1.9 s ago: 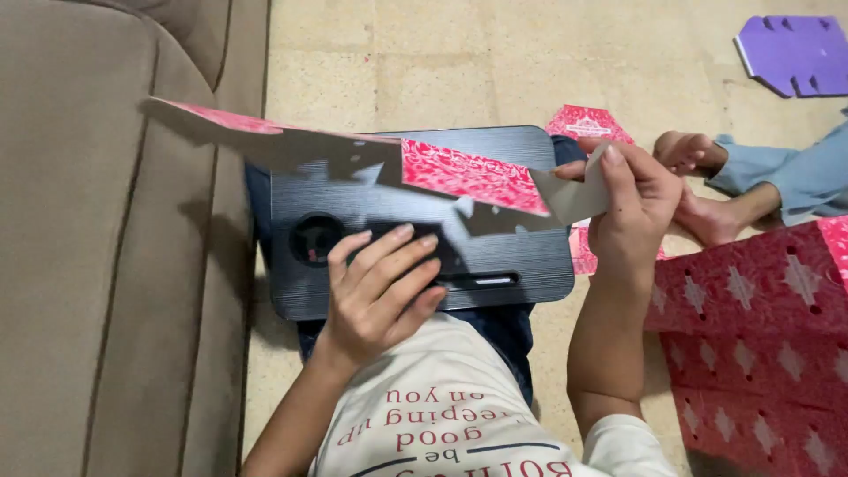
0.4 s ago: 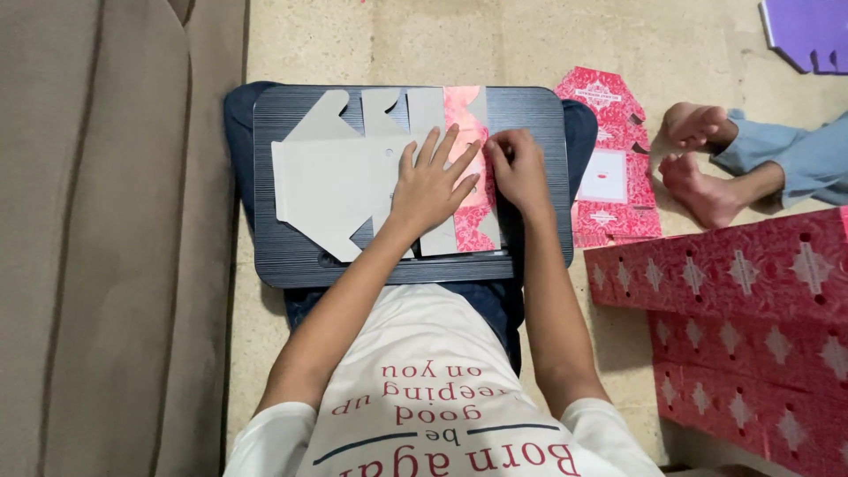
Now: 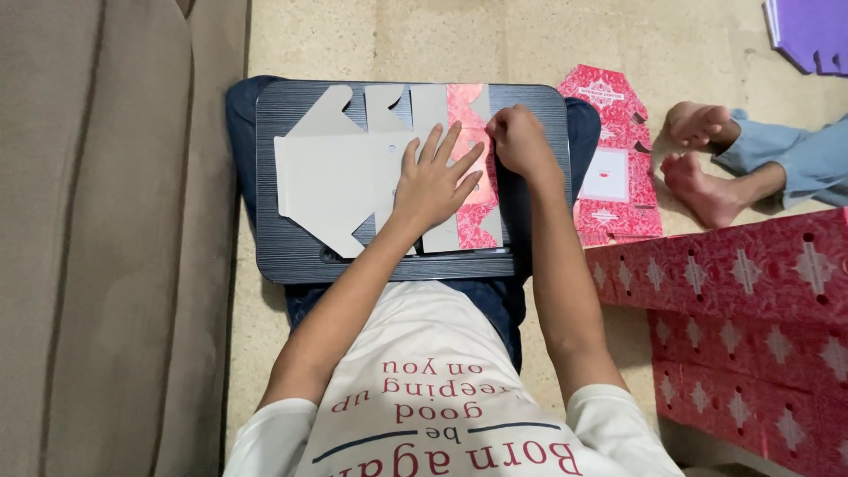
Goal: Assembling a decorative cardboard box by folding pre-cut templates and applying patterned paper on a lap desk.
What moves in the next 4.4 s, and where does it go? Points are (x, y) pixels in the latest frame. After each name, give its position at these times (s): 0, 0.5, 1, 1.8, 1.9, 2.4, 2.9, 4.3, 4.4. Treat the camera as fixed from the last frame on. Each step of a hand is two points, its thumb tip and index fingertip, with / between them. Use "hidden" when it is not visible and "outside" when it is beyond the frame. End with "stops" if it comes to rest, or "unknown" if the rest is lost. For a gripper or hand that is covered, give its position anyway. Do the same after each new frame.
red patterned cardboard box template: (411, 167) (410, 166) (409, 168) (409, 168) (410, 167) (412, 169) (437, 172) (446, 181) (440, 181)
left hand: (481, 174)/(484, 146) (479, 173)/(485, 146) (478, 174)/(482, 147) (480, 175)/(483, 148) (481, 175)/(482, 148) (482, 178)/(480, 150) (464, 167)/(489, 151) (417, 192)/(428, 172) (409, 175)/(415, 148)
right hand: (492, 125)/(493, 129) (496, 187)/(500, 193) (487, 138)/(493, 147) (495, 176)/(498, 179) (490, 206)/(500, 199) (510, 194)/(503, 211) (481, 202)/(487, 185) (490, 188)/(482, 176) (472, 190)/(474, 183)

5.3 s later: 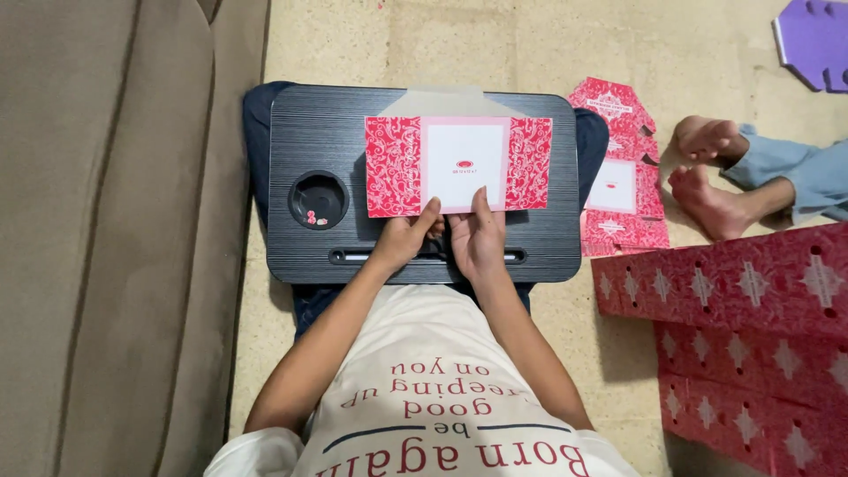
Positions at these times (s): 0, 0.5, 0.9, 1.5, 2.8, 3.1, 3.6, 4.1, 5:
red patterned cardboard box template: (458, 159) (453, 163) (458, 164) (454, 164) (396, 199) (395, 198) (377, 199) (443, 147) (451, 143)
left hand: (441, 200)/(444, 215) (431, 192)/(434, 215) (430, 194)/(435, 224) (418, 190)/(426, 207) (396, 189)/(406, 191) (338, 254)/(347, 250) (432, 214)/(434, 206) (451, 227)/(450, 212) (434, 199)/(434, 222)
right hand: (483, 187)/(486, 168) (442, 201)/(438, 219) (441, 201)/(431, 226) (454, 202)/(435, 231) (450, 217)/(445, 215) (454, 201)/(443, 202) (439, 201)/(441, 186) (483, 188)/(482, 187) (446, 200)/(438, 216)

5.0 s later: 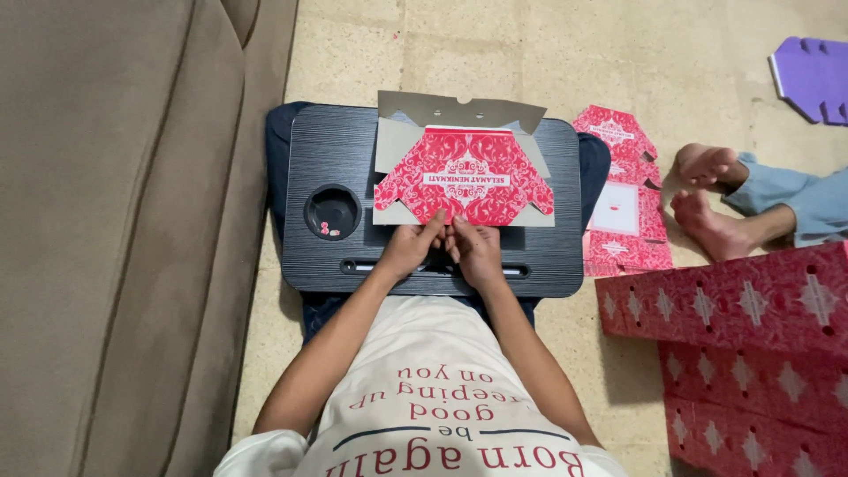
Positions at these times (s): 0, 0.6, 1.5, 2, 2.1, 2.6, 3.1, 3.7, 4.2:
red patterned cardboard box template: (462, 162) (454, 159) (451, 162) (485, 224) (491, 218) (460, 191) (484, 189) (486, 183) (494, 181)
left hand: (445, 214)/(444, 237) (431, 205)/(440, 236) (448, 226)/(445, 225) (358, 185)/(424, 178) (368, 190)/(424, 177) (393, 185)/(412, 188) (392, 180)/(416, 186) (380, 179)/(423, 182) (420, 197)/(425, 189)
right hand: (456, 216)/(448, 231) (462, 211)/(448, 237) (498, 210)/(464, 239) (590, 199)/(534, 189) (590, 184)/(549, 183) (463, 251)/(456, 235) (591, 197)/(598, 186) (409, 260)/(409, 257) (413, 248)/(405, 233)

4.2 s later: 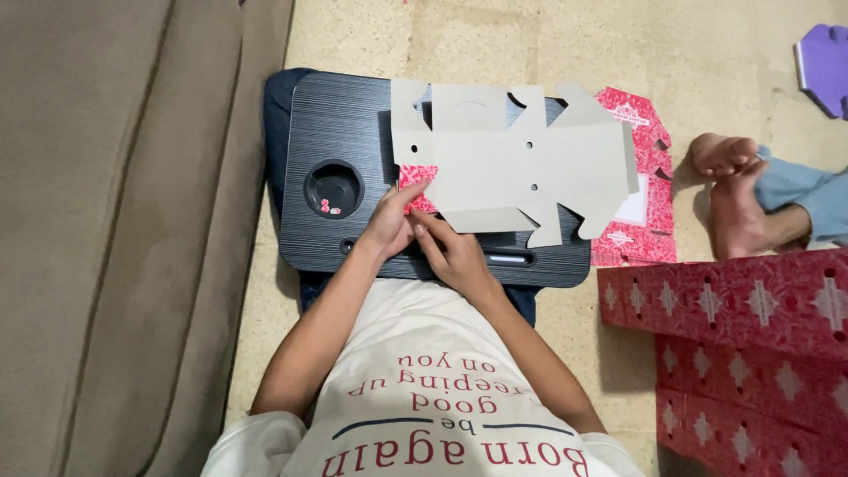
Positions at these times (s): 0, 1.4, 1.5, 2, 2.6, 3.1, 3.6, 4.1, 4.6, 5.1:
red patterned cardboard box template: (506, 164) (529, 175) (536, 169) (513, 186) (513, 171) (500, 170) (490, 172) (471, 167) (457, 172) (432, 157)
left hand: (428, 177)/(433, 169) (453, 201)/(446, 225) (453, 201)/(448, 226) (410, 175)/(398, 211) (454, 206)/(451, 221) (433, 193)/(429, 219) (431, 185)/(434, 223) (440, 192)/(438, 228) (460, 214)/(451, 234) (421, 177)/(415, 205)
right hand: (419, 231)/(410, 215) (458, 201)/(448, 223) (464, 198)/(452, 220) (459, 208)/(443, 214) (459, 201)/(446, 219) (458, 201)/(446, 218) (456, 205)/(443, 225) (457, 205)/(442, 225) (464, 196)/(445, 229) (460, 205)/(449, 199)

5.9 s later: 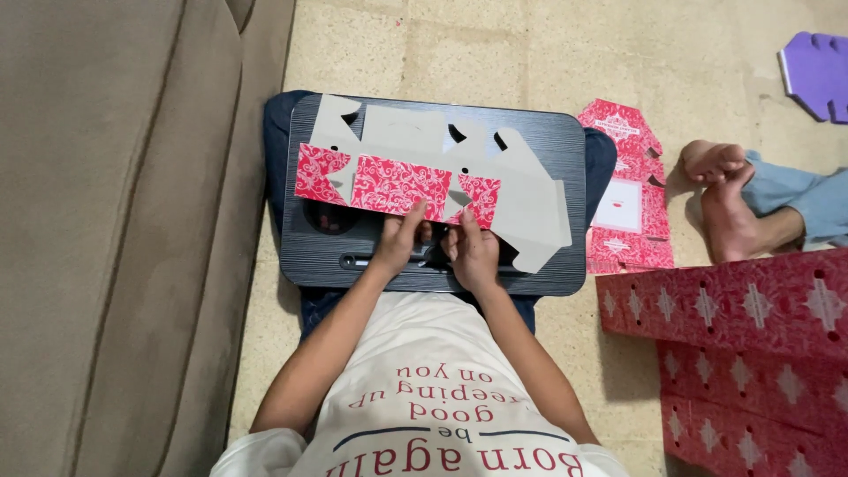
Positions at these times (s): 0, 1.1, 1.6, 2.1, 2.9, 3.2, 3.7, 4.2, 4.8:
red patterned cardboard box template: (432, 176) (432, 173) (431, 175) (447, 170) (451, 161) (447, 158) (441, 155) (450, 153) (453, 153)
left hand: (423, 206)/(426, 221) (441, 208)/(439, 229) (443, 218)/(441, 237) (488, 239)/(486, 244) (477, 213)/(472, 235) (467, 209)/(458, 229) (462, 201)/(458, 223) (446, 190)/(457, 192) (443, 192)/(446, 190)
right hand: (465, 208)/(456, 238) (450, 212)/(442, 249) (455, 240)/(465, 240) (486, 220)/(471, 244) (488, 224)/(475, 241) (492, 225)/(475, 242) (488, 228)/(471, 249) (478, 235)/(463, 249) (479, 249)/(459, 252)

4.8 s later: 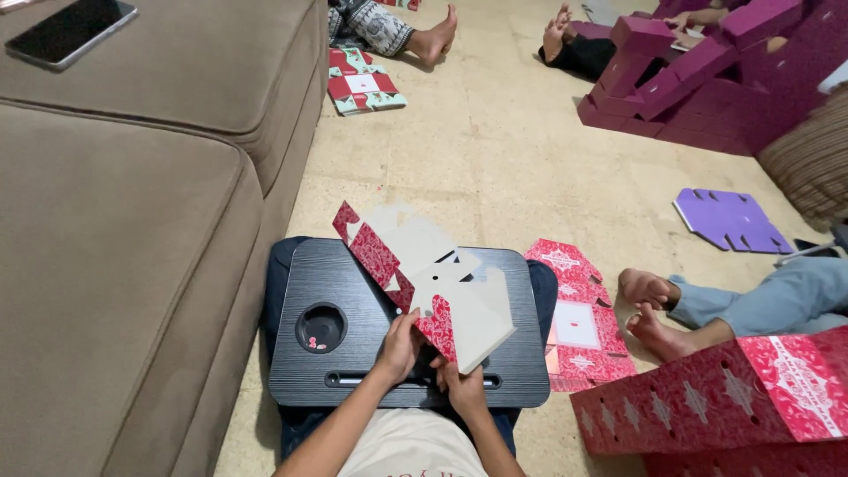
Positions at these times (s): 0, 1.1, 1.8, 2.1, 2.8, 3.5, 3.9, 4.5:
red patterned cardboard box template: (424, 280) (457, 278) (460, 282) (461, 275) (457, 272) (440, 269) (436, 270) (443, 266)
left hand: (417, 312)/(420, 311) (444, 340)/(436, 308) (443, 335)/(438, 331) (441, 321)/(439, 329) (423, 317)/(423, 335) (410, 309)/(412, 337) (432, 318)/(434, 339) (411, 304)/(413, 302)
right hand: (450, 360)/(434, 365) (443, 349)/(446, 385) (442, 334)/(433, 363) (447, 323)/(433, 351) (435, 325)/(425, 351) (436, 325)/(426, 351) (439, 323)/(429, 349) (428, 332)/(421, 354)

